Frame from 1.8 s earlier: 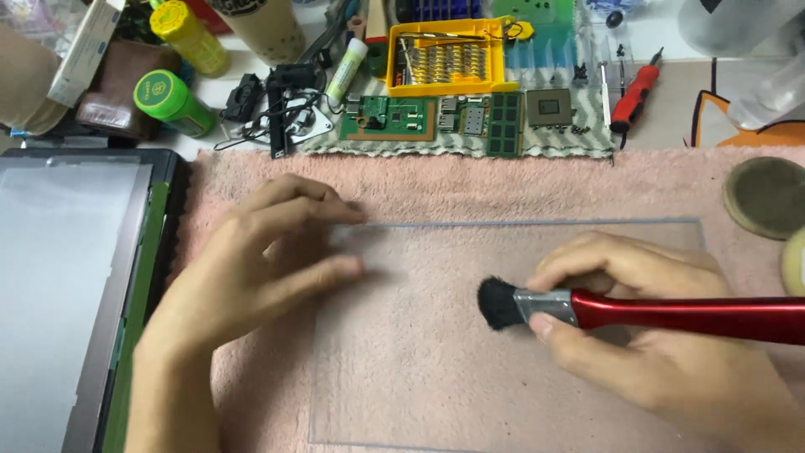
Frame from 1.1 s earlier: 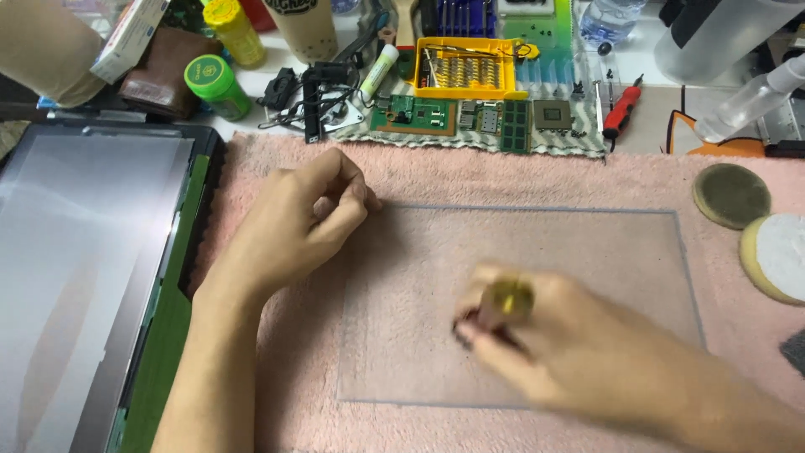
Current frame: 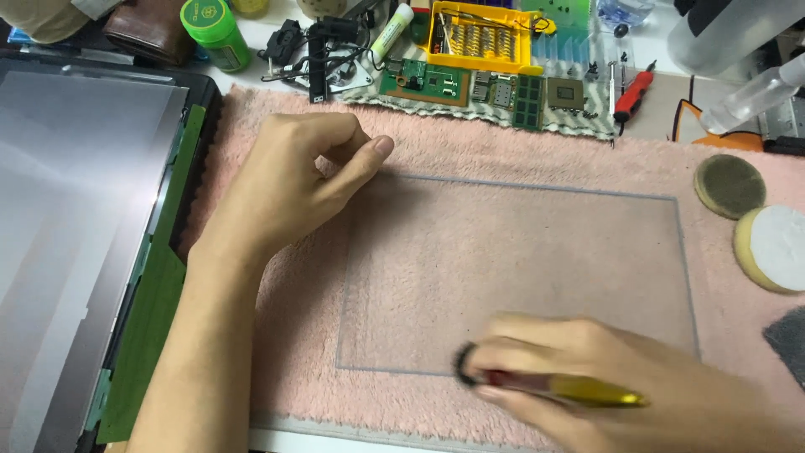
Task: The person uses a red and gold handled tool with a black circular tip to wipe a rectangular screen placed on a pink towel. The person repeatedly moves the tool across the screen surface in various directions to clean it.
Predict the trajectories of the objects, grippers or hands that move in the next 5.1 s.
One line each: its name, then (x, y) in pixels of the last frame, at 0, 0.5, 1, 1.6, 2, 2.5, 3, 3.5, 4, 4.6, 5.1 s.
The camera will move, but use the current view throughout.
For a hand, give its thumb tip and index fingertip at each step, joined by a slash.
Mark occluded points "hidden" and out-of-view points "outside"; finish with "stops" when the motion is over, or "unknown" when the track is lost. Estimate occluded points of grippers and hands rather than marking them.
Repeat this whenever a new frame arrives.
red and gold brush with black bristles: (541, 384) (544, 322) (516, 271) (555, 230) (555, 196) (523, 169) (523, 176) (573, 151) (565, 151) (618, 185) (595, 185)
left hand: (384, 143)/(340, 175) (379, 143)/(383, 133) (381, 152)/(391, 143) (378, 149)/(385, 139) (383, 150)/(392, 141) stops
right hand: (484, 381)/(473, 384) (513, 349)/(517, 358) (502, 296)/(497, 301) (535, 265)/(522, 268) (532, 234)/(531, 237) (507, 210)/(498, 218) (504, 214)/(500, 218) (541, 192)/(531, 191) (543, 195)/(533, 192) (571, 229)/(559, 224) (560, 228)/(546, 220)

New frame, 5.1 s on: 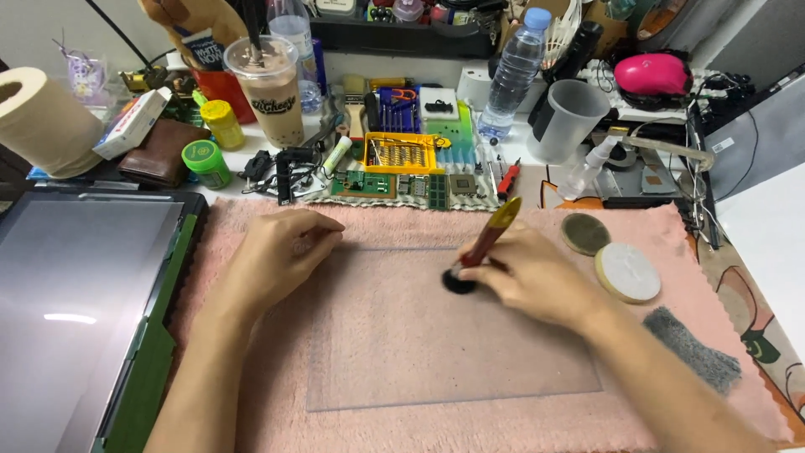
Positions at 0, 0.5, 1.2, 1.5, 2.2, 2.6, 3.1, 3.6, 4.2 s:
red and gold brush with black bristles: (483, 244) (478, 278) (492, 297) (487, 294) (483, 310) (514, 343) (537, 342) (530, 371) (543, 293)
right hand: (467, 277)/(458, 273) (465, 304)/(454, 299) (470, 318)/(457, 315) (470, 322)/(462, 322) (462, 335)/(459, 330) (470, 367)/(474, 374) (498, 373)/(498, 383) (496, 385)/(493, 390) (506, 329)/(497, 325)

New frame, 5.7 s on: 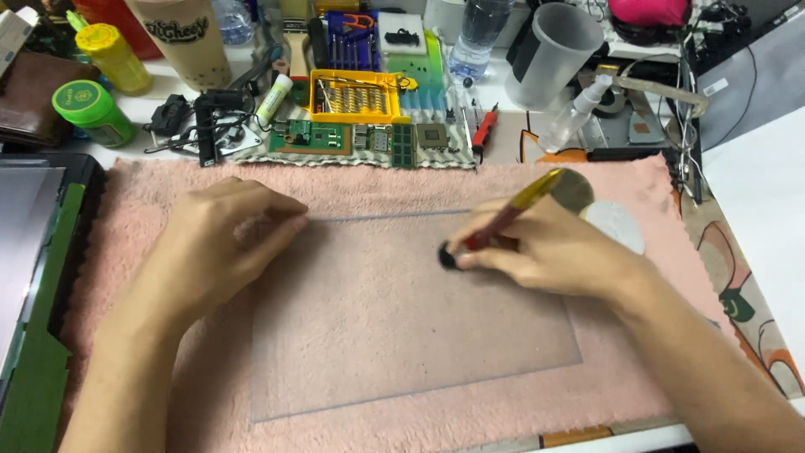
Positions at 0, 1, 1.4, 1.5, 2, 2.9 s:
red and gold brush with black bristles: (501, 220) (513, 221) (524, 210) (522, 199) (525, 227) (522, 243)
right hand: (470, 259)/(458, 250) (492, 247)/(480, 252) (512, 247)/(498, 260) (506, 228)/(498, 232) (502, 274)/(489, 273) (482, 287)/(475, 287)

